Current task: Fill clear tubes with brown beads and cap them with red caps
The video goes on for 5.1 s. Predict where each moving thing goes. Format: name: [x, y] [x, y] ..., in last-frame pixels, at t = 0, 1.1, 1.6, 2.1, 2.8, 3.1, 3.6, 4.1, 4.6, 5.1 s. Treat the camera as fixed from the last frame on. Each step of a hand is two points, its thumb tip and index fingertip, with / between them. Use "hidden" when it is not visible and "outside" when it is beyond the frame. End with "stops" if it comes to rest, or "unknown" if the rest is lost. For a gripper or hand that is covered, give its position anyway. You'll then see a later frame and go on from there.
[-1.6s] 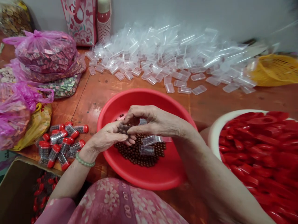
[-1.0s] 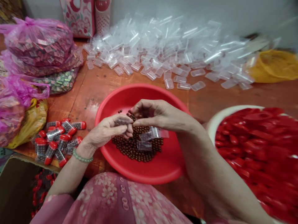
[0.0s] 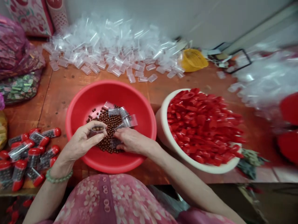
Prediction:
clear tube of brown beads: [96, 130] [95, 128] [95, 127] [94, 124] [95, 128] [97, 132] [98, 132] [101, 135] [104, 135] [106, 135]
red cap: hidden hidden hidden hidden [108, 127] [111, 128] [113, 122] [103, 128] [106, 128] [108, 129]
left hand: [107, 134]/[107, 128] [103, 136]/[104, 123] [97, 141]/[102, 119] [103, 130]/[104, 122] [108, 130]/[102, 126] [111, 134]/[104, 132] [109, 133]/[106, 132] [115, 137]/[115, 130] [115, 141]/[115, 136] [114, 141]/[115, 139]
right hand: [119, 145]/[117, 141] [133, 120]/[130, 115] unknown

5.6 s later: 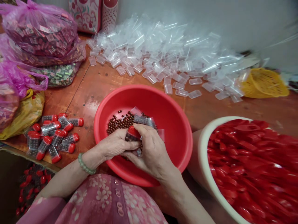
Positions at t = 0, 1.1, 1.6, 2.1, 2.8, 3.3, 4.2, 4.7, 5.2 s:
clear tube of brown beads: [131, 138] [129, 141] [123, 142] [84, 133] [51, 126] stops
red cap: [134, 131] [131, 133] [126, 134] [61, 121] stops
clear tube of brown beads: hidden hidden hidden [144, 131] hidden hidden [117, 129] [118, 132] [120, 136]
left hand: [150, 149]/[140, 145] [128, 124]/[135, 132] [120, 125]/[124, 140] [70, 123]/[67, 116] unknown
right hand: [124, 148]/[131, 124] [122, 144]/[127, 124] [123, 145]/[126, 126] [147, 132]/[142, 131] [139, 133]/[140, 130] [122, 102]/[128, 101] [119, 133]/[116, 126] [121, 149]/[116, 148] [118, 153]/[116, 153]

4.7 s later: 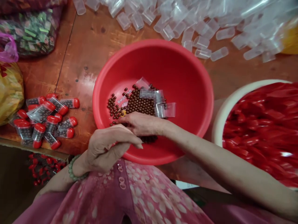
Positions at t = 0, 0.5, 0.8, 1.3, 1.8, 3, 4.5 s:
clear tube of brown beads: [121, 113] [124, 119] [126, 123] [140, 114] [139, 109] [132, 119] [153, 124]
left hand: [132, 145]/[148, 148] [120, 131]/[135, 126] [119, 121]/[125, 107] [141, 124]/[148, 103] [153, 118]/[154, 108] [145, 124]/[149, 110] [170, 147]/[165, 124]
right hand: [125, 130]/[118, 130] [121, 135]/[120, 135] [127, 133]/[117, 126] [142, 126]/[125, 124] [163, 130]/[152, 119] [178, 111]/[171, 106] [219, 120]/[214, 119]

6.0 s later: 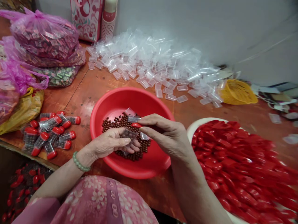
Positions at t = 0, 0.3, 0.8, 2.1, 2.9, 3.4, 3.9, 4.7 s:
clear tube of brown beads: [129, 135] [126, 134] [127, 135] [127, 138] [126, 136] [125, 137] [123, 124] [124, 126]
red cap: [136, 125] [129, 127] [130, 127] [142, 133] [138, 128] [142, 135] [135, 113] [137, 112]
left hand: [134, 140]/[137, 139] [134, 138]/[133, 142] [136, 140]/[133, 144] [134, 141]/[135, 138] [133, 141]/[134, 138] [132, 140]/[135, 137] [131, 133]/[131, 125] [138, 130]/[132, 126]
right hand: [140, 128]/[138, 125] [133, 130]/[132, 129] [136, 130]/[133, 131] [147, 134]/[143, 136] [143, 130]/[139, 130] [147, 136]/[145, 139] [138, 114]/[134, 104] [139, 113]/[140, 109]

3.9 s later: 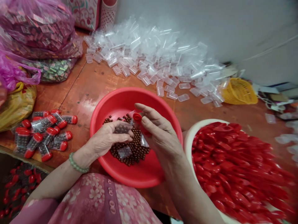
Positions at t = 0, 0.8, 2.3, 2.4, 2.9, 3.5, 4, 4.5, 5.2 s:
clear tube of brown beads: [123, 128] [126, 131] [127, 134] [123, 134] [125, 137] [124, 136] [127, 141] [124, 140] [127, 136]
red cap: [137, 116] [139, 115] [132, 122] [128, 123] [132, 126] [134, 128] [138, 133] [134, 132] [136, 129]
left hand: [132, 139]/[132, 129] [140, 135]/[133, 130] [151, 143]/[140, 137] [152, 143]/[139, 138] [147, 145]/[138, 140] [140, 145]/[133, 145] [144, 150]/[133, 149] [145, 151]/[131, 149] [151, 146]/[136, 149]
right hand: [140, 118]/[136, 106] [141, 117]/[143, 111] [134, 126]/[135, 117] [130, 127]/[131, 119] [134, 130]/[133, 126] [135, 133]/[134, 127] [138, 137]/[138, 131] [137, 137]/[137, 131] [123, 145]/[138, 126]

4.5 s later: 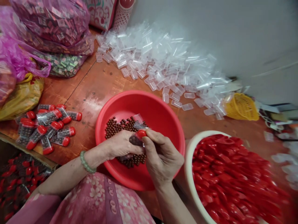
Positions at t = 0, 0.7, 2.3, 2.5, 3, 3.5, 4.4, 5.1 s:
clear tube of brown beads: [136, 140] [141, 136] hidden hidden [73, 125] stops
red cap: [142, 134] [144, 131] hidden [66, 114] [73, 119] [80, 125] stops
clear plastic tube: [126, 157] hidden [127, 153] [124, 155] [125, 132] hidden hidden [126, 136]
red plastic basin: [140, 140] [140, 140] [140, 140] [140, 140] [139, 138] [140, 139] [143, 132] [141, 140]
left hand: [152, 153]/[137, 150] [161, 149]/[142, 150] unknown
right hand: [144, 140]/[146, 134] [129, 146]/[148, 128] [130, 155]/[126, 147] [130, 159]/[125, 154] [126, 135]/[121, 133] [129, 118]/[126, 116] [118, 152]/[114, 154] [128, 146]/[121, 133]

